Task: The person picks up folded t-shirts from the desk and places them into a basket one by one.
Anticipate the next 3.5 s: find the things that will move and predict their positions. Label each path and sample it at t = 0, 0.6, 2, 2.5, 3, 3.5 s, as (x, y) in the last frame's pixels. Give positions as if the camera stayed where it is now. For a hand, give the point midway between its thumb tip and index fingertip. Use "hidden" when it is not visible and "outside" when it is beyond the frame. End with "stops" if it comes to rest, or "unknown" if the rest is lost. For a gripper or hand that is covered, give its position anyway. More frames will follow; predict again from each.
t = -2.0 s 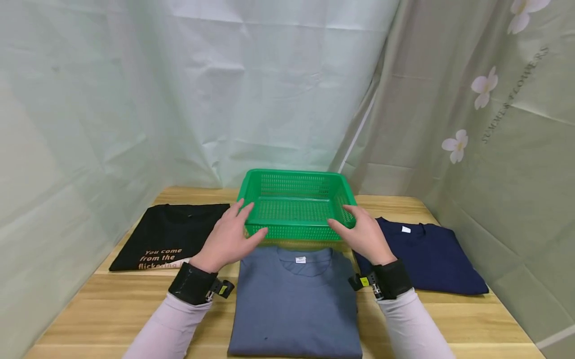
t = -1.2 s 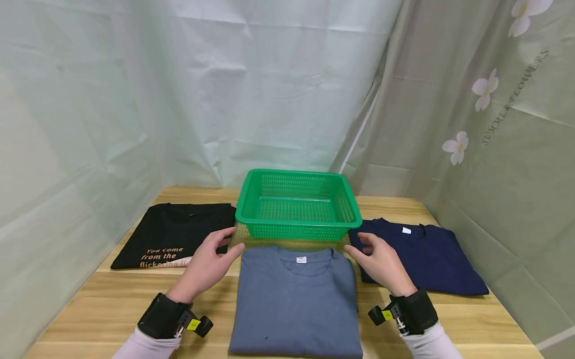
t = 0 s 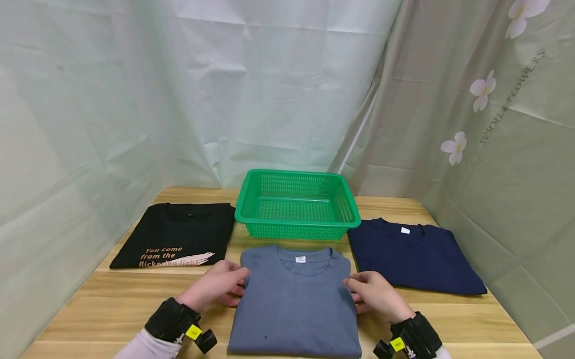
folded gray-blue t-shirt: (295, 299) (294, 298) (300, 290) (301, 284) (301, 269) (299, 249)
left hand: (240, 280) (250, 273) (243, 260) (242, 250) (242, 237) (241, 220)
right hand: (335, 283) (327, 284) (342, 267) (344, 259) (344, 245) (340, 225)

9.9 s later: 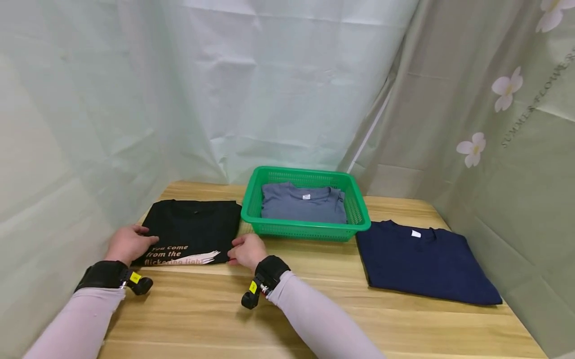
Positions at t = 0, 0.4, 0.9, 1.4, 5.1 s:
folded black printed t-shirt: (186, 231) (185, 238) (186, 248) (182, 264) (166, 248)
left hand: (138, 235) (137, 240) (133, 252) (126, 269) unknown
right hand: (217, 251) (218, 259) (218, 273) (212, 294) (214, 229)

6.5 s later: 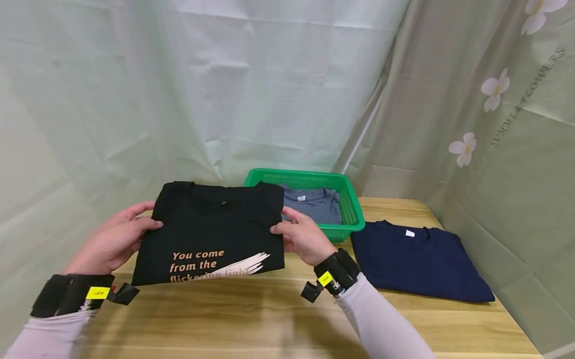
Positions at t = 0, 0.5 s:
folded black printed t-shirt: (216, 230) (244, 231)
left hand: (155, 213) (184, 212)
right hand: (261, 216) (289, 218)

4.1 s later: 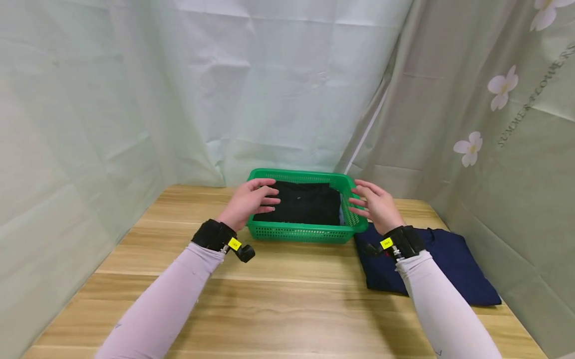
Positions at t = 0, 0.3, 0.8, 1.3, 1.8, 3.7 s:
folded navy t-shirt: (435, 263) (435, 263) (435, 263) (435, 263) (420, 264) hidden
left hand: (264, 185) (285, 202) (327, 244) (346, 262) (355, 258) unknown
right hand: (348, 183) (364, 189) (409, 212) (442, 236) (469, 258) unknown

